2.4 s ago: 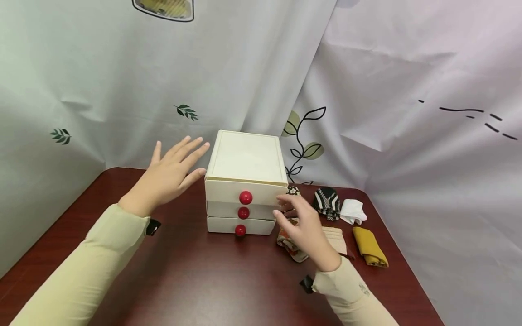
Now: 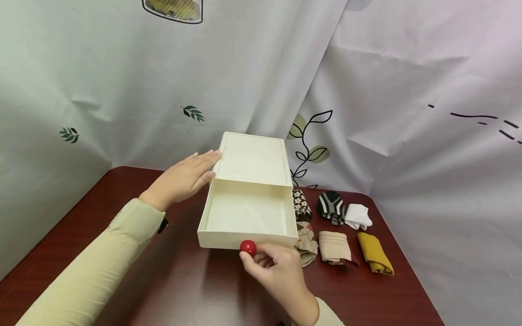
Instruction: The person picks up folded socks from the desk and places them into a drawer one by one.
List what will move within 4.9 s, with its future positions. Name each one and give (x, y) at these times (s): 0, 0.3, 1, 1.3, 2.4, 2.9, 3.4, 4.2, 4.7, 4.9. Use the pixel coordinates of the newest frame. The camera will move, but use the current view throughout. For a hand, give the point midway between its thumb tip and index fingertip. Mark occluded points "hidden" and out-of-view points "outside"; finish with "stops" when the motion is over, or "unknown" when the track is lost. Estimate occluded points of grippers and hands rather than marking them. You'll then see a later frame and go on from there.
right hand: (240, 259) (243, 264) (244, 267) (253, 264) (311, 189) (304, 197) (299, 207) (294, 206) (300, 201) (301, 200)

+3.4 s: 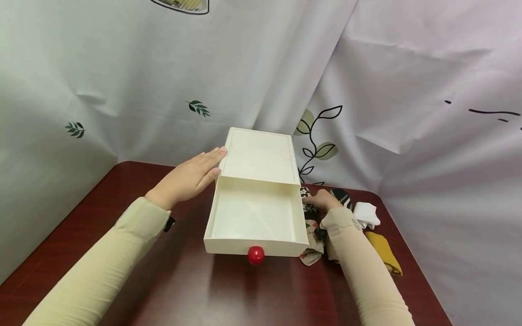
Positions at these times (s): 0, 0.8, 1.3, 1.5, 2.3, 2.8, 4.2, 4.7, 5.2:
dark floral folded socks: (308, 202) (307, 202) (308, 201) (309, 198) (314, 188) (319, 181) (292, 171) (262, 185) (245, 204)
right hand: (305, 205) (300, 204) (307, 199) (308, 198) (315, 189) (327, 179) (301, 170) (270, 181) (247, 198)

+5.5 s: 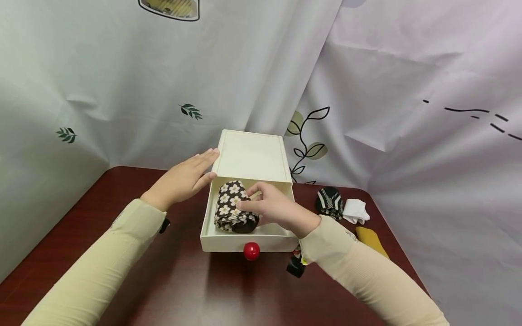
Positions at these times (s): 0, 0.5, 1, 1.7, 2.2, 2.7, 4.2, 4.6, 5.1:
dark floral folded socks: (235, 207) (228, 215) stops
right hand: (237, 203) (231, 212) (231, 212) (273, 189) (305, 190) (306, 214) (294, 234) (292, 238) (296, 231)

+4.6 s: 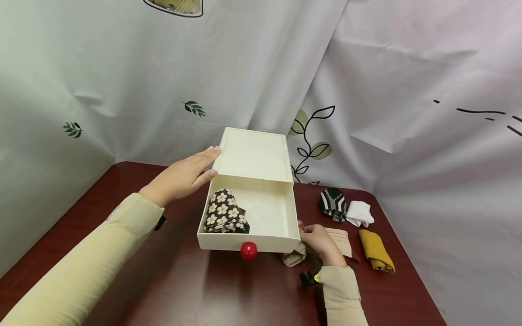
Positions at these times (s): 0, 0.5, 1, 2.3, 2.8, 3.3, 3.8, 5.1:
beige argyle folded socks: (299, 247) (302, 241) (306, 228) (333, 200) (331, 187) (296, 189) (272, 203) (267, 214)
right hand: (293, 238) (297, 232) (303, 222) (346, 196) (345, 181) (308, 178) (281, 188) (271, 199)

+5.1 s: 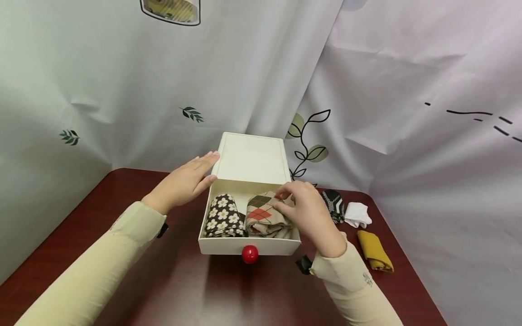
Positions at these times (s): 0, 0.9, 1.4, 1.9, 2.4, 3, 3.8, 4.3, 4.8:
cream drawer with red knob: (250, 244) (250, 244) (249, 245) (249, 244) (251, 232) (251, 209) (251, 191) stops
right hand: (271, 202) (266, 257) (244, 271) (241, 268) (244, 253) (244, 227) (243, 205) (244, 207) (246, 219)

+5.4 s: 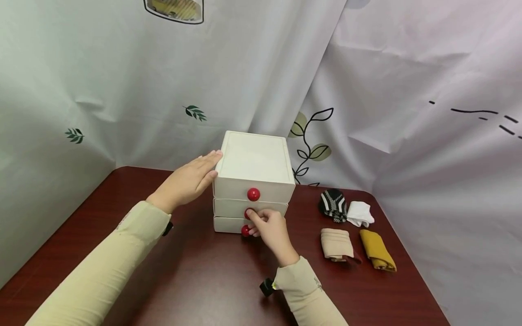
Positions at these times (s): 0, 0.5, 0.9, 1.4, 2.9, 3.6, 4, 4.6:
cream drawer with red knob: (249, 209) (250, 215) (249, 230) (248, 248) (249, 263) stops
right hand: (243, 217) (244, 225) (242, 244) (243, 266) (250, 276) (309, 222) (333, 218) (344, 232)

